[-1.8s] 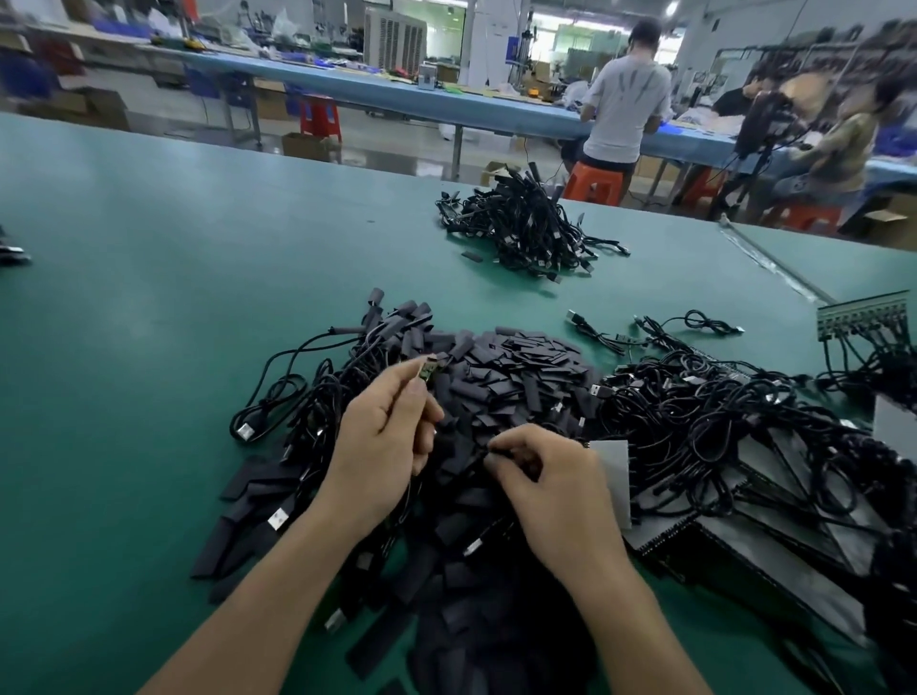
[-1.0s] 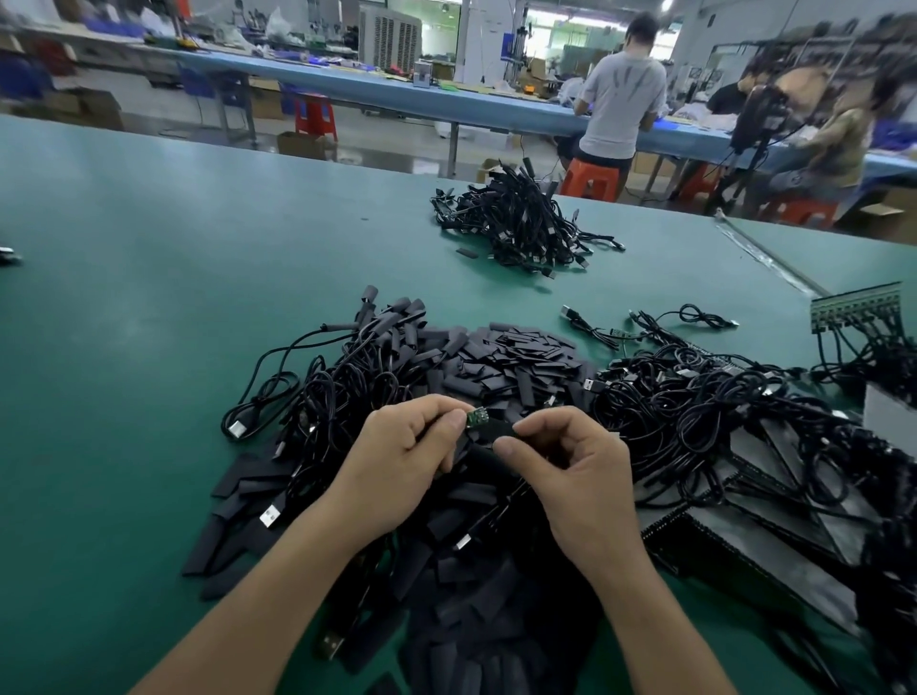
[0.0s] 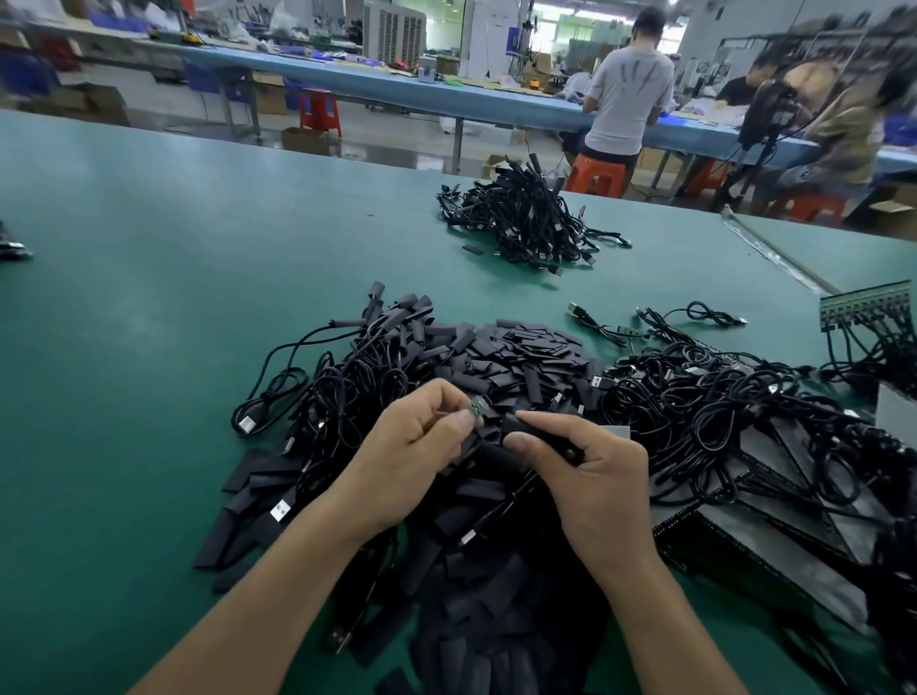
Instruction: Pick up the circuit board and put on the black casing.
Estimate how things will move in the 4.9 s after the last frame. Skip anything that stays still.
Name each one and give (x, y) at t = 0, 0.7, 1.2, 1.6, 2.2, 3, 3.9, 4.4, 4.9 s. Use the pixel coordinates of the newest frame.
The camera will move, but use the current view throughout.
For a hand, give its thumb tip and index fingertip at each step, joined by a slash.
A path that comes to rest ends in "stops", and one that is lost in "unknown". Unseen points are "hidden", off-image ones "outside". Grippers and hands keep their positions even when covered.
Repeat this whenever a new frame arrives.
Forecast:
small green circuit board with USB cable: (477, 411) (478, 457) (469, 452) (479, 435) (487, 430) (488, 438) (494, 429) (487, 438) (490, 440)
black sleeve casing: (536, 436) (514, 458) (508, 460) (516, 445) (523, 433) (522, 448) (536, 432) (517, 444) (522, 446)
left hand: (466, 407)/(472, 428) (471, 446)/(487, 470) (461, 430)/(471, 430) (469, 410)/(478, 414) (473, 416)/(475, 417) (482, 425)/(468, 427) (484, 415)/(471, 431) (478, 429)/(486, 444) (476, 436)/(491, 446)
right hand: (510, 440)/(517, 411) (492, 473)/(489, 439) (478, 472)/(480, 441) (496, 446)/(492, 426) (508, 448)/(510, 403) (506, 463)/(507, 432) (515, 443)/(522, 413) (496, 455)/(502, 419) (500, 458)/(508, 425)

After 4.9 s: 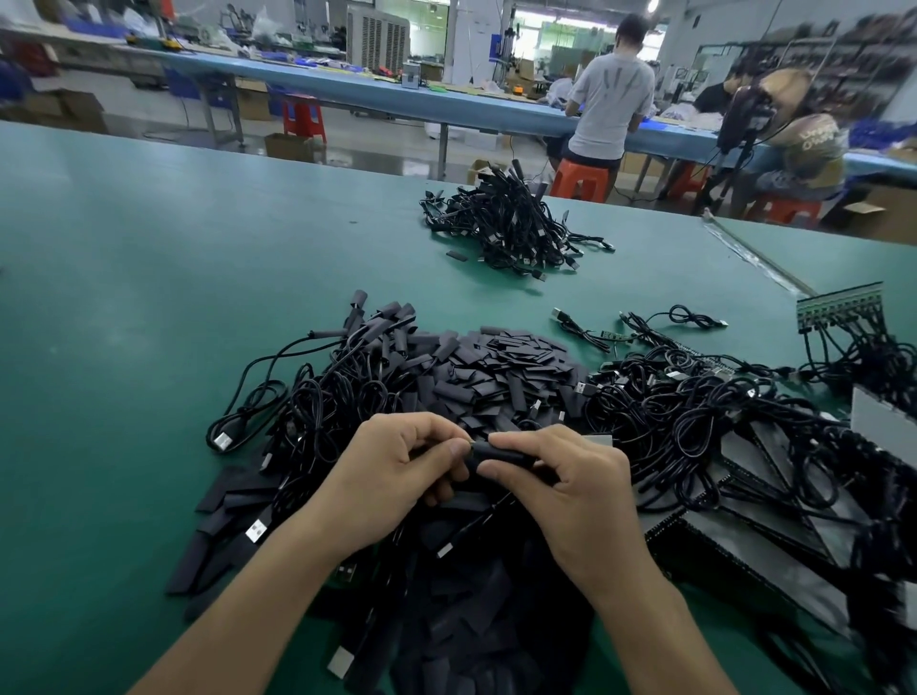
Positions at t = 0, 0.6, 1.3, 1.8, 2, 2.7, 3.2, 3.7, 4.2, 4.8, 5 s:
black sleeve casing: (503, 456) (504, 453) (496, 454) (500, 461) (506, 460) (503, 462) (503, 461) (496, 465) (495, 438) (483, 432) (482, 431)
left hand: (457, 447)/(472, 457) (455, 446)/(465, 456) (452, 449)/(468, 454) (455, 459)/(470, 459) (459, 458)/(476, 454) (459, 458)/(472, 457) (458, 452)/(472, 456) (457, 456)/(479, 460) (457, 450)/(475, 441) (457, 454)/(457, 415) (461, 461)/(462, 428)
right hand: (482, 468)/(490, 435) (487, 466)/(494, 433) (482, 474)/(488, 424) (489, 477)/(491, 444) (488, 474)/(493, 429) (479, 472)/(476, 432) (484, 465)/(483, 436) (473, 471)/(470, 439) (485, 451)/(503, 411) stops

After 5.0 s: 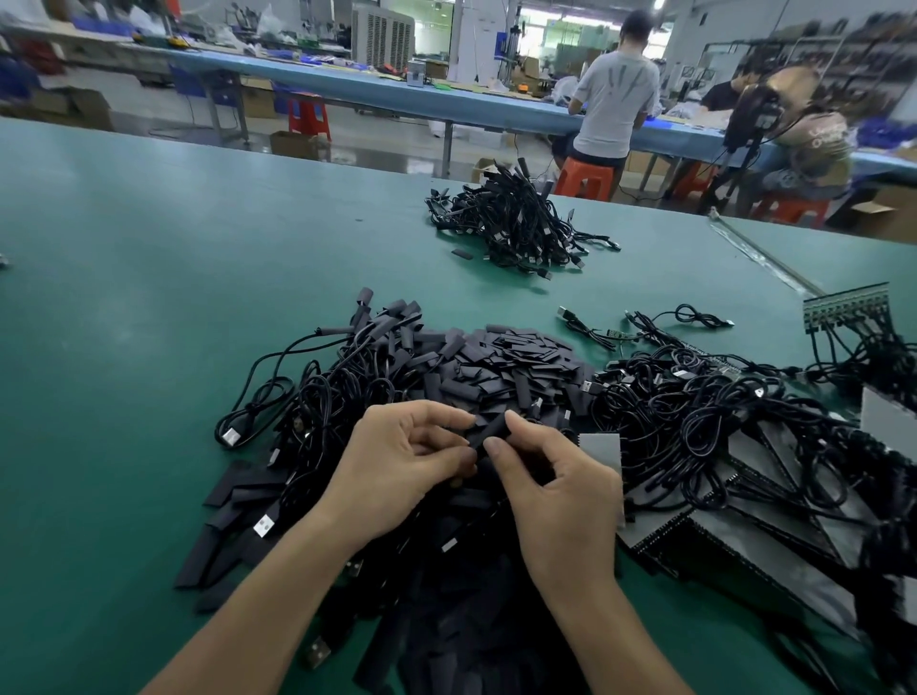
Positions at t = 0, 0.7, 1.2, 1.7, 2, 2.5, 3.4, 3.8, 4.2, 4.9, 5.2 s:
strip of circuit boards with cables: (603, 451) (597, 483) (580, 395) (579, 398) (582, 392) (595, 413) (547, 457) (542, 473) (536, 490) (525, 522) (525, 522)
small green circuit board with USB cable: hidden hidden hidden hidden hidden hidden (418, 331) (416, 391) (418, 397) (462, 418) (456, 414)
black sleeve casing: hidden hidden hidden hidden hidden hidden hidden hidden (483, 462) (487, 443) (489, 442)
left hand: (469, 459)/(470, 427) (414, 356)/(412, 330) (560, 408)/(533, 401) (541, 423)/(542, 397) (541, 415)/(532, 407) (551, 436)/(544, 440) (421, 336)/(428, 324) (416, 394)/(423, 375) (415, 401)/(425, 372) (463, 440)/(468, 412) (459, 435)/(456, 411)
right hand: (488, 445)/(505, 408) (581, 431)/(585, 425) (611, 380)/(612, 356) (563, 396)/(560, 357) (568, 394)/(571, 396) (567, 416)/(554, 418) (491, 439)/(526, 481) (450, 454)/(457, 428) (476, 463)/(466, 443) (467, 465)/(468, 429) (467, 459)/(473, 415)

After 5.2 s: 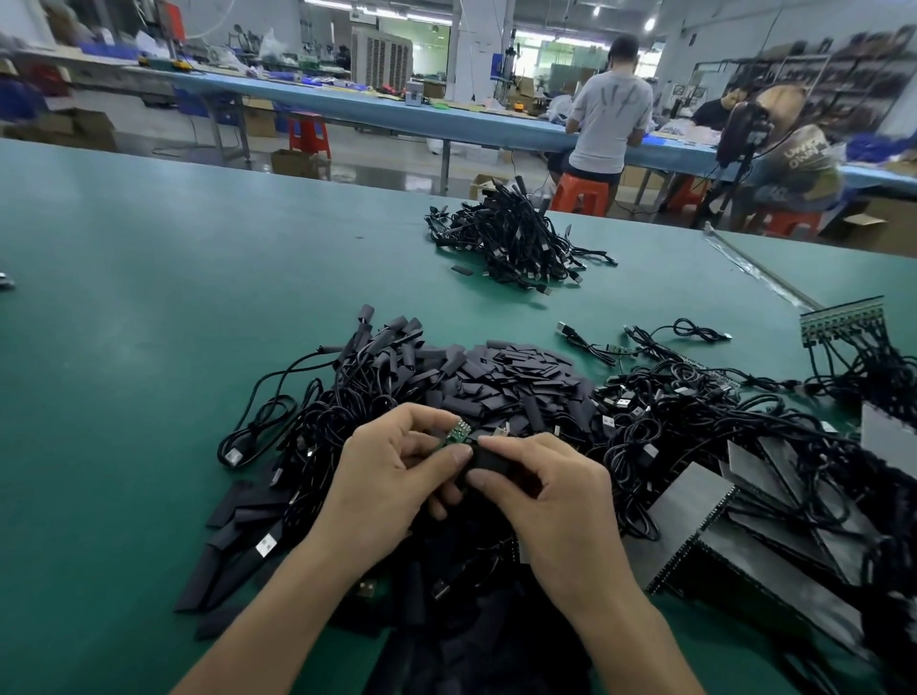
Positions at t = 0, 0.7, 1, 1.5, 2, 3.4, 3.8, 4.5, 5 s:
small green circuit board with USB cable: (458, 433) (465, 448) (460, 451) (461, 450) (465, 452) (467, 451) (465, 456) (467, 470) (463, 458)
black sleeve casing: (491, 460) (505, 455) (498, 456) (501, 460) (505, 463) (511, 457) (501, 464) (503, 469) (490, 448)
left hand: (462, 454)/(458, 429) (448, 443)/(479, 438) (443, 442)/(473, 441) (444, 441)/(478, 445) (447, 442)/(479, 446) (468, 464)/(449, 441) (458, 466)/(466, 458) (456, 476)/(470, 483) (454, 465)/(466, 470)
right hand: (470, 478)/(476, 433) (489, 467)/(490, 439) (485, 468)/(483, 441) (482, 478)/(485, 444) (486, 475)/(485, 445) (489, 472)/(492, 440) (480, 479)/(481, 443) (488, 485)/(481, 461) (496, 466)/(511, 432)

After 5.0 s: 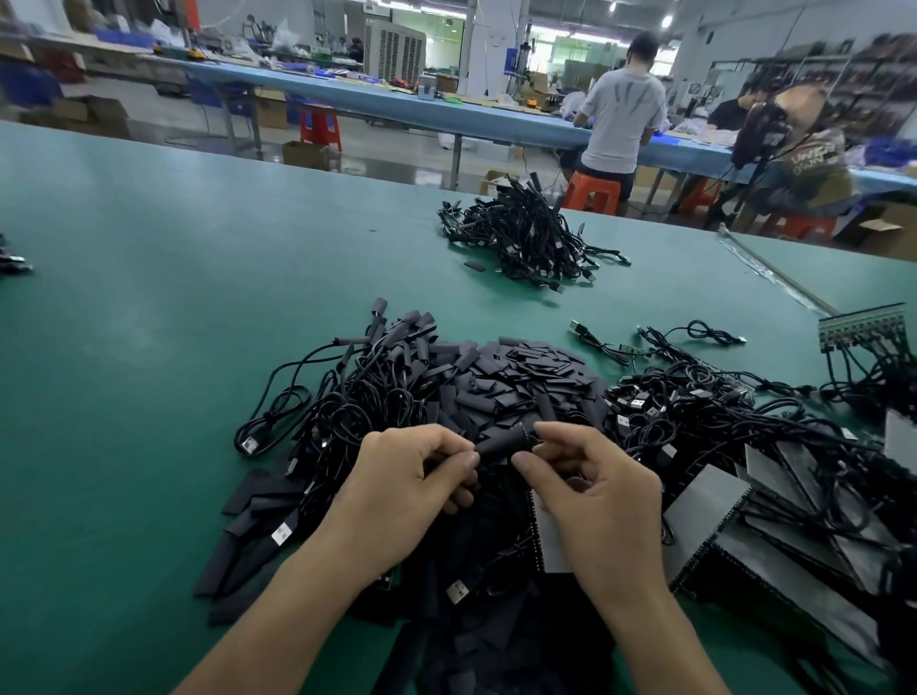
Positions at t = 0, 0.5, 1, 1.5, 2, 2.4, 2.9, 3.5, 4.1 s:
strip of circuit boards with cables: (549, 539) (549, 539) (549, 539) (566, 528) (624, 418) (621, 418) (630, 438) (620, 436) (640, 454)
small green circuit board with USB cable: (477, 453) (478, 455) (477, 454) (433, 396) hidden hidden hidden hidden hidden
black sleeve casing: (504, 443) (500, 445) (503, 443) (451, 375) hidden hidden hidden hidden hidden
left hand: (468, 459)/(480, 464) (468, 457)/(481, 463) (468, 460)/(484, 459) (431, 397)/(441, 409) (409, 352)/(388, 330) (607, 440)/(599, 429) (618, 439)/(590, 438) (592, 425)/(576, 425) (594, 443)/(585, 454)
right hand: (511, 462)/(527, 428) (504, 469)/(517, 421) (512, 462)/(522, 418) (533, 589)/(521, 492) (616, 432)/(595, 437) (615, 417)/(607, 425) (617, 435)/(591, 439) (594, 423)/(587, 432) (604, 457)/(580, 442)

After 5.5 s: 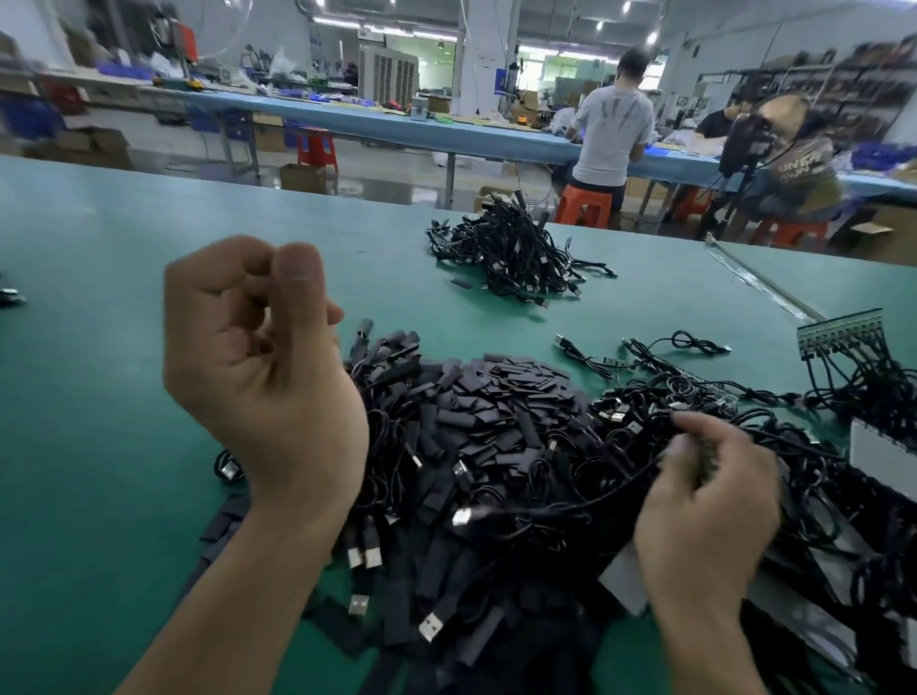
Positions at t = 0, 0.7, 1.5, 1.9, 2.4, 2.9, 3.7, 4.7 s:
strip of circuit boards with cables: (695, 459) (614, 479) (519, 504) stops
black sleeve casing: hidden hidden hidden hidden (498, 436) (509, 461) (491, 446) (487, 482)
left hand: (286, 229)/(294, 288) (446, 458)/(475, 415) (457, 461)/(459, 437) (450, 458)/(456, 436) (431, 458)/(454, 432) (448, 464)/(460, 452) (463, 479)/(458, 481) (459, 462)/(467, 470)
right hand: (685, 436)/(679, 412) (495, 428)/(496, 424) (520, 438)/(516, 425) (495, 462)/(495, 433) (512, 437)/(490, 417) (490, 476)/(505, 449) (492, 445)/(478, 424) (459, 496)/(456, 459)

